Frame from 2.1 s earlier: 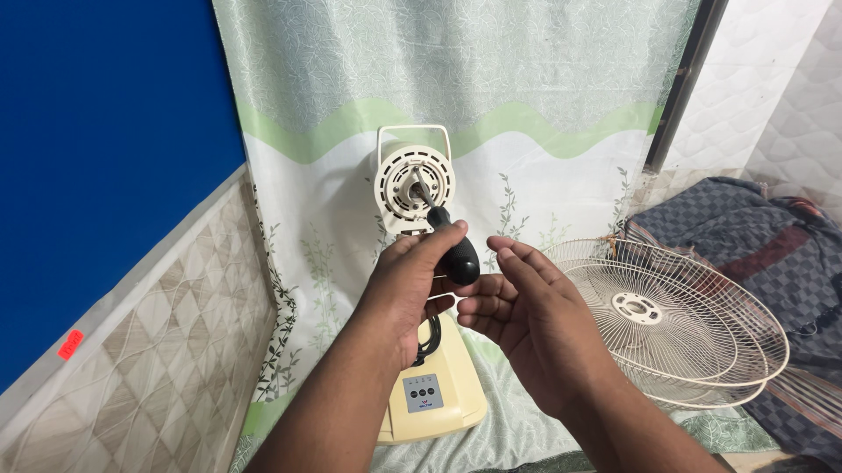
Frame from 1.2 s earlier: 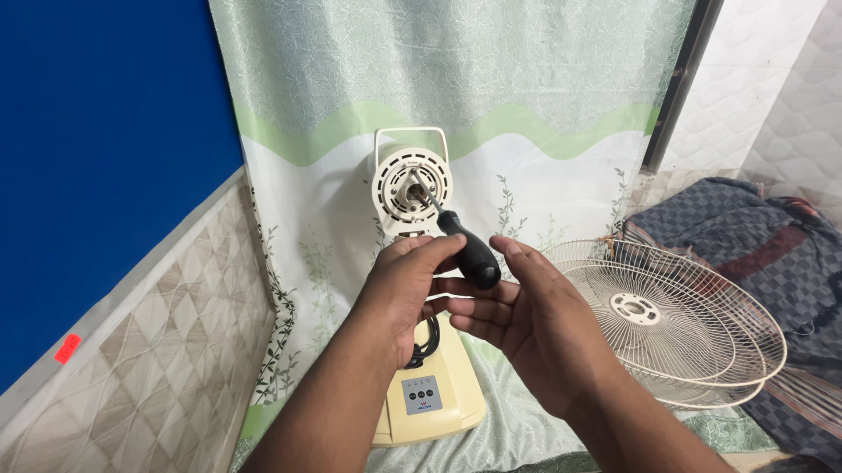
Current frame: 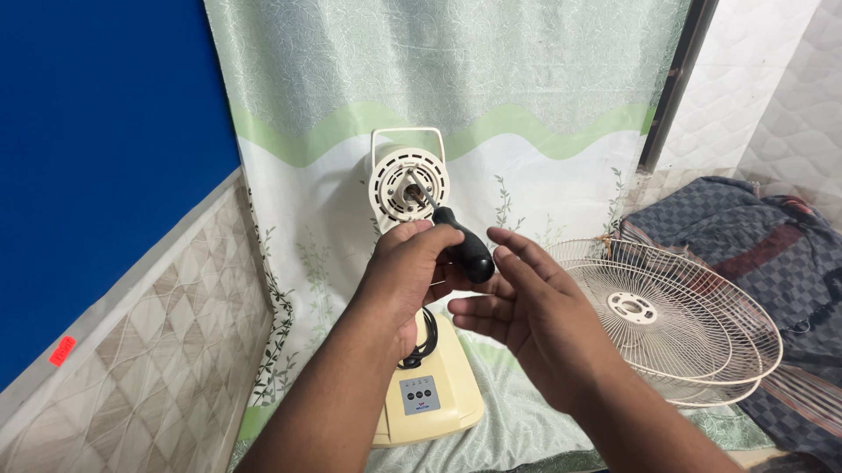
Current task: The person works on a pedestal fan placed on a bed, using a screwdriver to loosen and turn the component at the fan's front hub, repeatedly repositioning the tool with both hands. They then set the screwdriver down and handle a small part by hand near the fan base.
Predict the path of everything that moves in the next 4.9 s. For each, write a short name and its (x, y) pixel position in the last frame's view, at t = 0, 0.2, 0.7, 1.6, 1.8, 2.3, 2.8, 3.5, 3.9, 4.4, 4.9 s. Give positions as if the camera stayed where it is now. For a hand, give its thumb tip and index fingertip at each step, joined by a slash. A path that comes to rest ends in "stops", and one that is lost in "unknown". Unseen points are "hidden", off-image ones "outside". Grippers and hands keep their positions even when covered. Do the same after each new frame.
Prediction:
left hand: (457, 232)/(456, 238) (455, 227)/(456, 241) (470, 227)/(451, 234) (454, 234)/(450, 234) (466, 233)/(435, 230) (462, 233)/(431, 222) (457, 228)/(433, 217) (464, 232)/(431, 220) (466, 226)/(434, 225) (468, 225)/(435, 227) (457, 229)/(435, 219)
right hand: (509, 255)/(487, 236) (504, 261)/(481, 243) (490, 271)/(490, 243) (495, 266)/(482, 249) (489, 270)/(480, 252) (484, 273)/(482, 250) (482, 266)/(478, 246) (469, 276)/(472, 245) (503, 246)/(470, 241) (501, 249)/(483, 237) (493, 247)/(465, 242)

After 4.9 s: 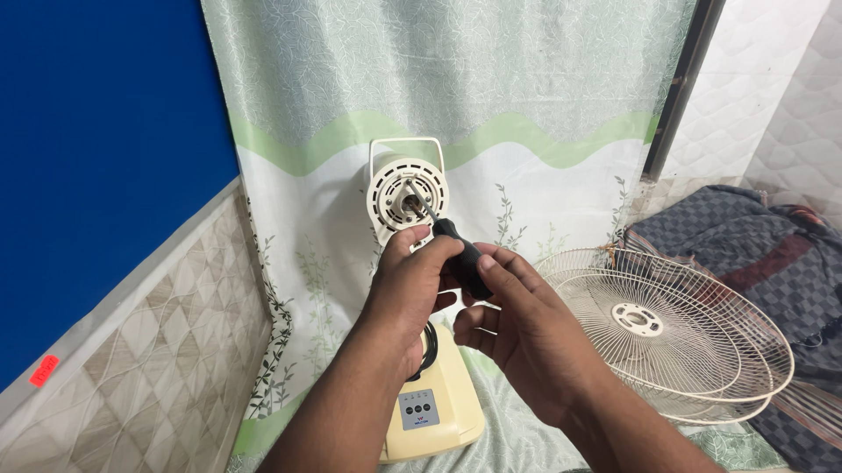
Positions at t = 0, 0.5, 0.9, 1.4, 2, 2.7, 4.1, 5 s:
left hand: (454, 240)/(433, 229) (459, 240)/(442, 234) (465, 237)/(432, 240) (461, 241)/(441, 236) (465, 241)/(442, 247) (462, 240)/(432, 231) (454, 235)/(426, 231) (452, 237)/(424, 236)

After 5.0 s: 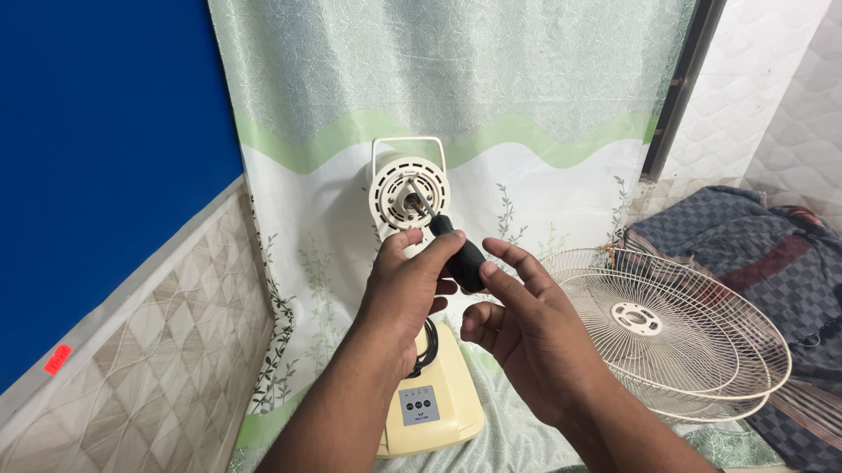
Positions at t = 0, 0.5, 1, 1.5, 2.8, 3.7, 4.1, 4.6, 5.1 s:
black-handled screwdriver: (441, 227) (434, 227) (439, 229) (442, 229) (444, 231) (500, 278) (496, 337) (494, 380) (498, 406)
left hand: (455, 235)/(427, 234) (449, 229)/(428, 228) (459, 235)/(427, 234) (456, 238)/(424, 239) (469, 247)/(435, 238) (518, 317)/(493, 291) (505, 375)/(492, 355) (496, 437)/(490, 402) (501, 456)/(494, 435)
right hand: (492, 268)/(482, 248) (484, 278)/(466, 252) (478, 280)/(474, 249) (477, 279)/(473, 249) (479, 278)/(461, 256) (522, 330)/(505, 305) (512, 384)/(503, 362) (503, 427)/(491, 424) (507, 456)/(499, 446)

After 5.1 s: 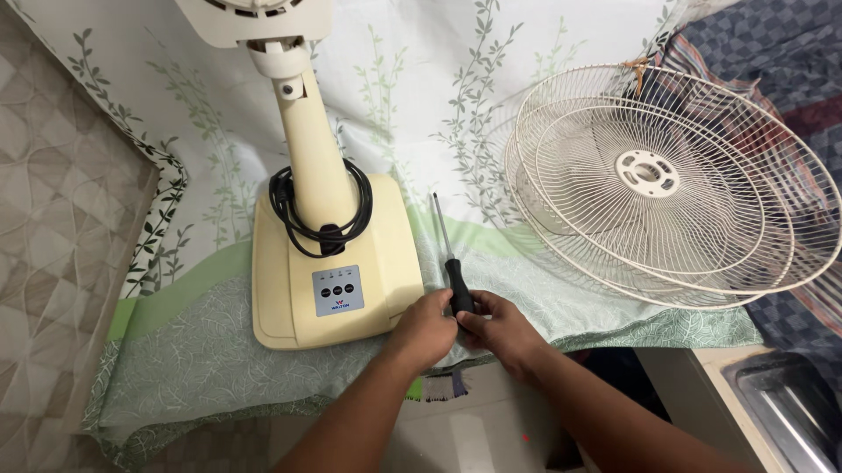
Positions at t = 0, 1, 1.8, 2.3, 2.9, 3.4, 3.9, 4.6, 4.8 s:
left hand: (452, 316)/(449, 293) (443, 298)/(436, 274) (326, 12)/outside outside outside outside outside outside outside
right hand: (460, 315)/(453, 303) (465, 293)/(460, 281) (373, 40)/(356, 21) outside outside outside outside outside outside

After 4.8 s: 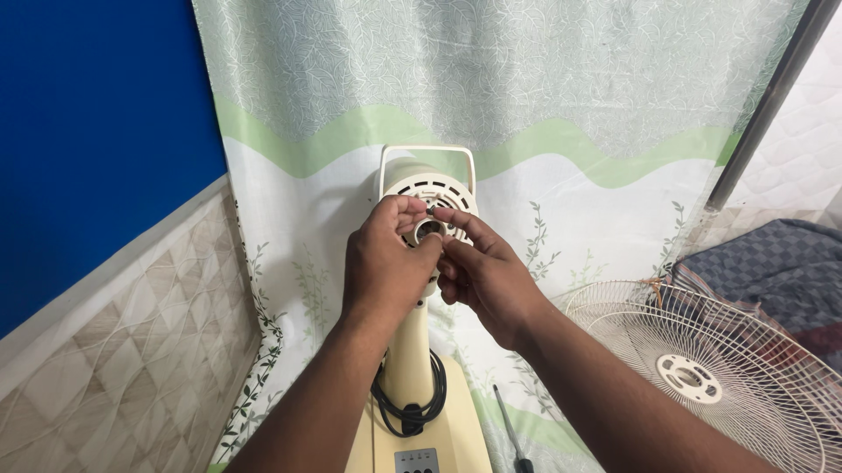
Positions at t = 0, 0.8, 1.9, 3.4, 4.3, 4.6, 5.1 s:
small metal screw: (430, 210) (450, 239) (379, 414) hidden outside stops
left hand: (436, 236)/(420, 209) (442, 245)/(430, 228) (372, 421)/(357, 387) outside outside outside outside
right hand: (446, 243)/(432, 219) (467, 271)/(450, 247) (400, 434)/(382, 423) outside outside outside outside

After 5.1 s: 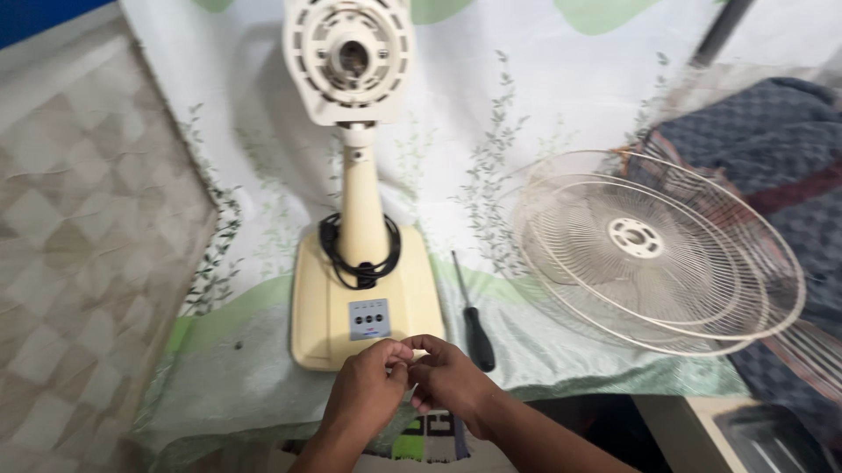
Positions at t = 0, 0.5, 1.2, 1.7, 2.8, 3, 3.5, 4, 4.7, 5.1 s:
black-handled screwdriver: (471, 315) (471, 315) (473, 319) (475, 336) (439, 249) (428, 230) (395, 193) (397, 173) stops
left hand: (401, 367)/(406, 354) (465, 361)/(465, 352) (472, 359)/(461, 354) (469, 381)/(470, 375) (451, 318)/(429, 256) (440, 303)/(434, 248) (415, 274)/(425, 236) (420, 253)/(425, 221) (423, 247)/(420, 214) (421, 250)/(417, 217)
right hand: (408, 372)/(397, 357) (473, 363)/(468, 346) (483, 367)/(488, 352) (477, 376)/(472, 374) (457, 297)/(428, 282) (447, 279)/(416, 264) (439, 243)/(412, 231) (441, 224)/(407, 220) (441, 220)/(407, 215) (437, 225)/(405, 221)

